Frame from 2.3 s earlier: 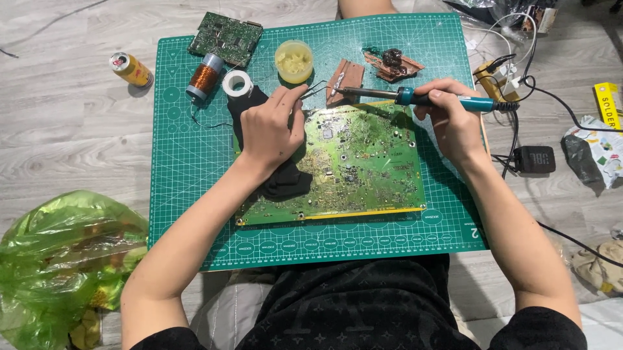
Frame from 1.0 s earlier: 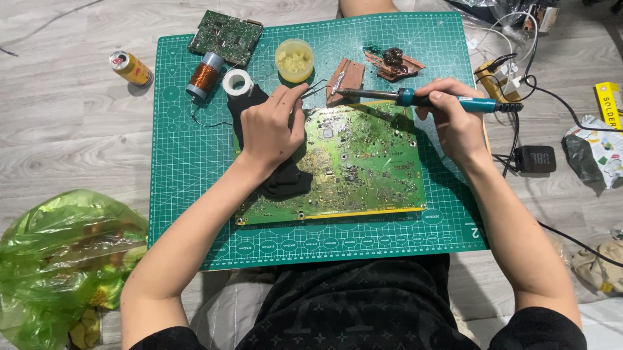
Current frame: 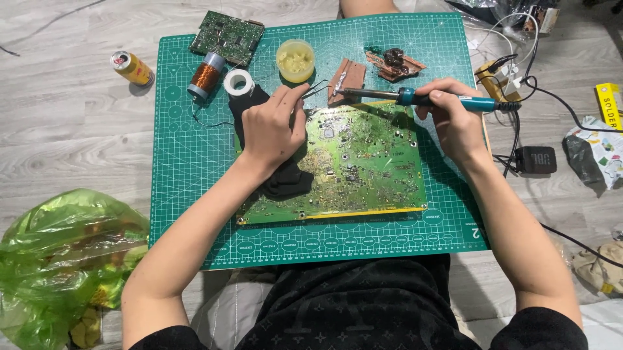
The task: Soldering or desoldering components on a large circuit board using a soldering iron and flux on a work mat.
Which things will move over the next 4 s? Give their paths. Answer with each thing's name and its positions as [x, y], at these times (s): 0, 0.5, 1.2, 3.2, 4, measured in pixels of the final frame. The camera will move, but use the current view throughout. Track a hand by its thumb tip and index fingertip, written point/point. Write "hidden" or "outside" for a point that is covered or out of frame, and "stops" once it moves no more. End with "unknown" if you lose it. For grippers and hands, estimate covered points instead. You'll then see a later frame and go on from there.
right hand: [433, 93]/[418, 92] [434, 95]/[418, 93] [432, 96]/[417, 95] [437, 86]/[423, 82] [439, 82]/[425, 77]

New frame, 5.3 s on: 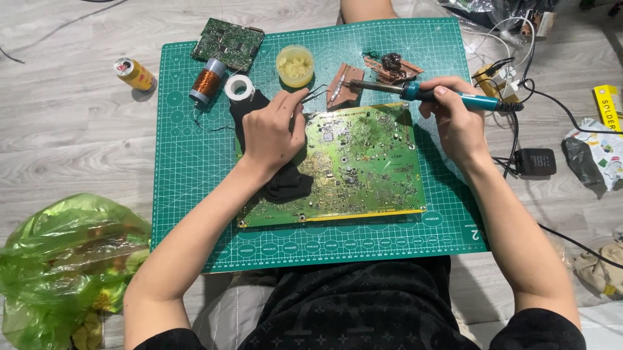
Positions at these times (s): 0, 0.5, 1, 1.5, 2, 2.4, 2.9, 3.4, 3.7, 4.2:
teal soldering iron: [421, 93] [419, 95] [417, 99] [417, 101] [415, 104] [419, 99] [413, 103] stops
right hand: [437, 87]/[423, 84] [435, 89]/[421, 87] [435, 92]/[419, 91] [434, 96]/[418, 95] [433, 98]/[418, 96] [436, 95]/[420, 92] [430, 98]/[415, 96] [434, 96]/[418, 95] [429, 98]/[413, 96] [429, 96]/[413, 94]

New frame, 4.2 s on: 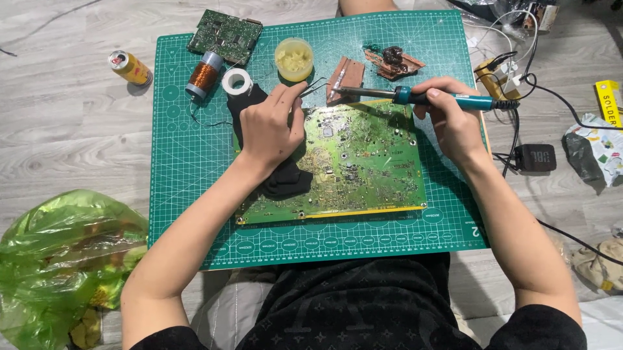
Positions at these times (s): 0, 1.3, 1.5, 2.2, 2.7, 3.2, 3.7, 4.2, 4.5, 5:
teal soldering iron: [413, 96] [421, 84] [422, 83] [416, 97] [423, 86] [422, 89] [423, 88] [420, 90] [417, 97] [418, 97]
right hand: [431, 91]/[415, 90] [437, 79]/[422, 77] [438, 78]/[423, 74] [435, 87]/[419, 85] [442, 79]/[425, 78] [440, 82]/[425, 79] [439, 81]/[424, 80] [440, 82]/[422, 81] stops

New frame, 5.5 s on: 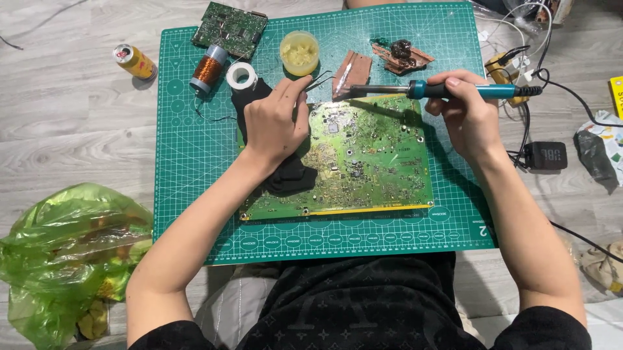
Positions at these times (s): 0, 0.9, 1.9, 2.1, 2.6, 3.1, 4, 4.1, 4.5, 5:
teal soldering iron: [427, 89] [434, 79] stops
right hand: [451, 79]/[431, 77] [454, 75]/[438, 73] [449, 76]/[435, 73] [453, 74]/[439, 71] [453, 74]/[440, 71] [451, 70]/[434, 68] [454, 68]/[437, 66] [452, 71]/[436, 68] [452, 71]/[435, 70] [452, 75]/[438, 74]

